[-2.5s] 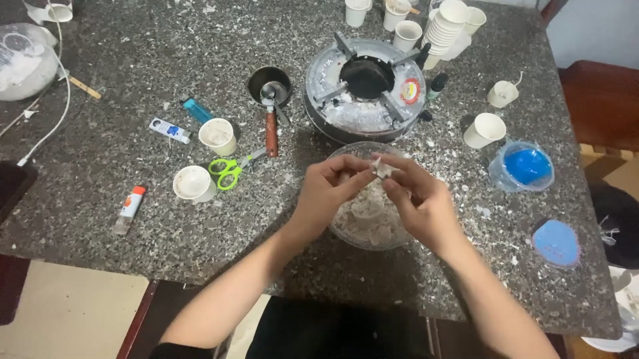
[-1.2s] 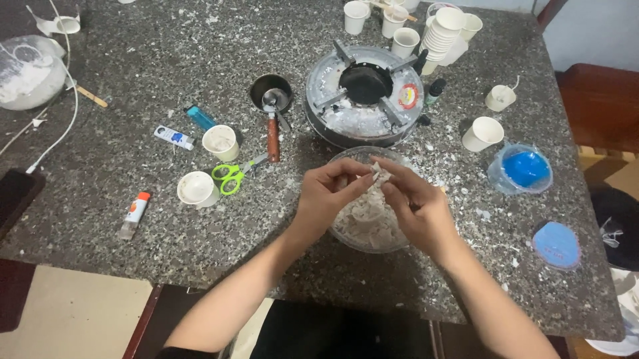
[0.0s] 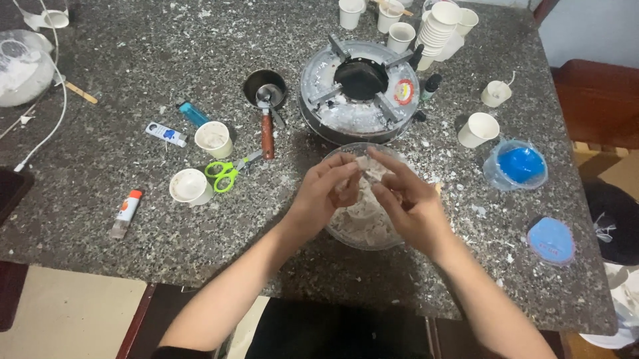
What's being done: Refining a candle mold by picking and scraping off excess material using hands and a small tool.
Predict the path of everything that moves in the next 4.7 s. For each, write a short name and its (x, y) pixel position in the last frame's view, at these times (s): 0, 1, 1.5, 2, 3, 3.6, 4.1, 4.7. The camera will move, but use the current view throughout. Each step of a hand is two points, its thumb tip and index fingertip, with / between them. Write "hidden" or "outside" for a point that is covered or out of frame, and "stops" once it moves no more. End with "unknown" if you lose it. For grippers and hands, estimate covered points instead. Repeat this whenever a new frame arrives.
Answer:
left hand: (355, 164)/(363, 170) (356, 166)/(368, 182) (360, 170)/(364, 181) (362, 171)/(366, 179) (358, 170)/(364, 177) (374, 185)/(371, 184) (362, 171)/(360, 124) (365, 175)/(358, 157)
right hand: (377, 185)/(371, 152) (370, 185)/(359, 162) (377, 184)/(366, 161) (376, 187)/(367, 164) (377, 183)/(369, 163) (379, 179)/(368, 166) (399, 169)/(394, 139) (377, 184)/(366, 158)

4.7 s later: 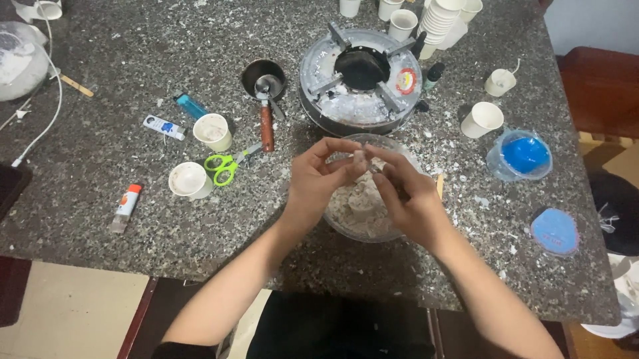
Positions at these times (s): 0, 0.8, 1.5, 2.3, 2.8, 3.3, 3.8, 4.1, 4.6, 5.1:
small wax-covered candle mold: (365, 160) (377, 162) (380, 165) (378, 166) (380, 166) (379, 166) (379, 168) (381, 169) (377, 169) (377, 166)
left hand: (366, 167)/(358, 148) (370, 169)/(366, 148) (373, 169)/(371, 151) (372, 170)/(372, 150) (371, 170)/(373, 151) (368, 168)/(371, 150) (371, 171)/(374, 153) (372, 175)/(376, 157) (371, 172)/(373, 154) (368, 168)/(370, 151)
right hand: (378, 176)/(367, 150) (386, 178)/(375, 147) (391, 178)/(377, 151) (386, 178)/(376, 151) (386, 182)/(379, 152) (387, 183)/(377, 153) (389, 181)/(378, 155) (392, 174)/(378, 157) (385, 174)/(371, 153) (387, 182)/(378, 153)

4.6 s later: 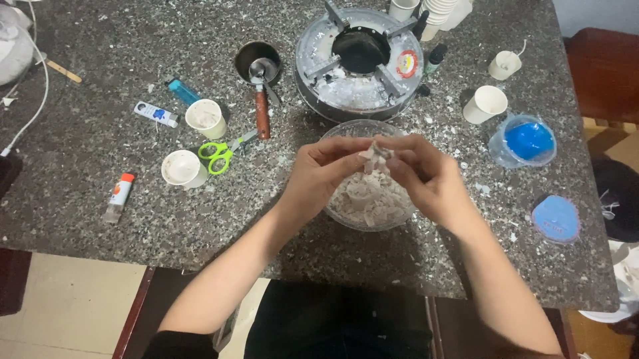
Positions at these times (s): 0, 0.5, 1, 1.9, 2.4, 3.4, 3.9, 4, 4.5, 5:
small wax-covered candle mold: (375, 156) (376, 152) (376, 153) (379, 155) (370, 141) (370, 154) stops
left hand: (370, 159)/(372, 139) (366, 155)/(369, 136) (364, 156)/(369, 138) (369, 157)/(372, 139) (356, 142)/(361, 125) (369, 155)/(367, 139) (362, 153)/(363, 143) (366, 155)/(366, 143) stops
right hand: (385, 161)/(369, 138) (386, 169)/(377, 138) (387, 171)/(375, 139) (392, 157)/(376, 141) (396, 160)/(382, 131) (383, 167)/(372, 142) (383, 169)/(371, 144) (386, 162)/(372, 141) (383, 167)/(372, 143) (382, 172)/(373, 148)

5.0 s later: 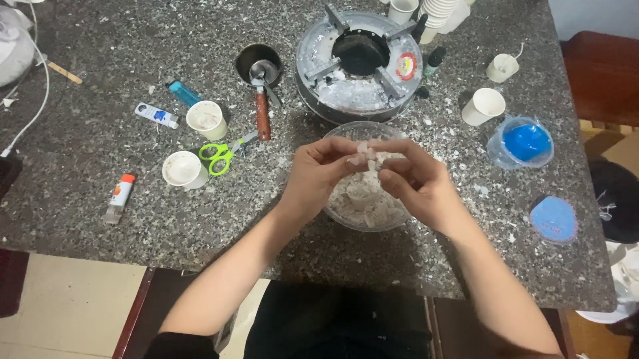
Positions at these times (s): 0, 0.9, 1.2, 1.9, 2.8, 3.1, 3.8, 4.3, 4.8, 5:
left hand: (368, 158)/(365, 149) (367, 159)/(363, 151) (369, 163)/(364, 147) (376, 168)/(368, 150) (373, 168)/(370, 150) (371, 169)/(369, 152) (365, 153)/(368, 135) (373, 165)/(369, 154) stops
right hand: (381, 173)/(372, 149) (386, 169)/(376, 154) (394, 158)/(381, 146) (385, 162)/(374, 149) (385, 169)/(377, 154) (385, 167)/(375, 155) (378, 169)/(371, 143) (384, 172)/(375, 157) (379, 179)/(371, 161) (379, 177)/(371, 162)

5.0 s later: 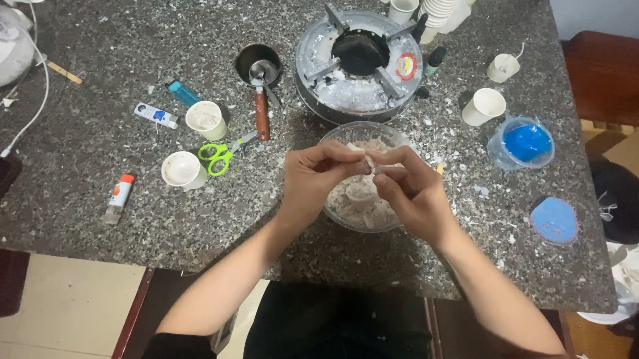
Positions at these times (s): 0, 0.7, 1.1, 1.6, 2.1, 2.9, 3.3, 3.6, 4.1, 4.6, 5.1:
left hand: (373, 167)/(366, 156) (374, 168)/(367, 153) (376, 165)/(366, 148) (368, 157)/(364, 140) (373, 167)/(365, 150) (360, 153)/(362, 142) (371, 162)/(364, 144) (376, 163)/(366, 142) (367, 157)/(362, 146) (369, 160)/(365, 146) (371, 165)/(367, 157)
right hand: (377, 178)/(370, 162) (374, 172)/(367, 162) (380, 167)/(369, 160) (377, 169)/(369, 143) (377, 170)/(373, 157) (373, 170)/(366, 138) (379, 166)/(370, 149) (379, 166)/(368, 148) (379, 172)/(369, 147) (383, 179)/(367, 154) (383, 176)/(370, 160)

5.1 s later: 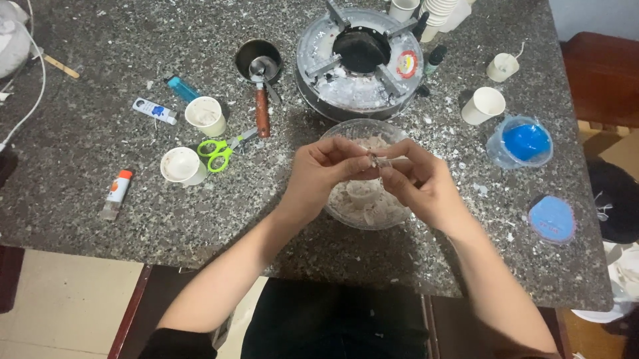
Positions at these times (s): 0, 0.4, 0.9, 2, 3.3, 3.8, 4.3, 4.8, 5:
left hand: (374, 162)/(369, 154) (369, 157)/(365, 148) (374, 156)/(369, 144) (367, 153)/(366, 138) (371, 159)/(367, 139) (366, 150)/(366, 141) (370, 157)/(363, 134) stops
right hand: (384, 173)/(372, 157) (377, 174)/(365, 152) (380, 168)/(372, 149) (383, 172)/(369, 144) (383, 164)/(370, 146) (378, 169)/(369, 143) (379, 174)/(373, 155) stops

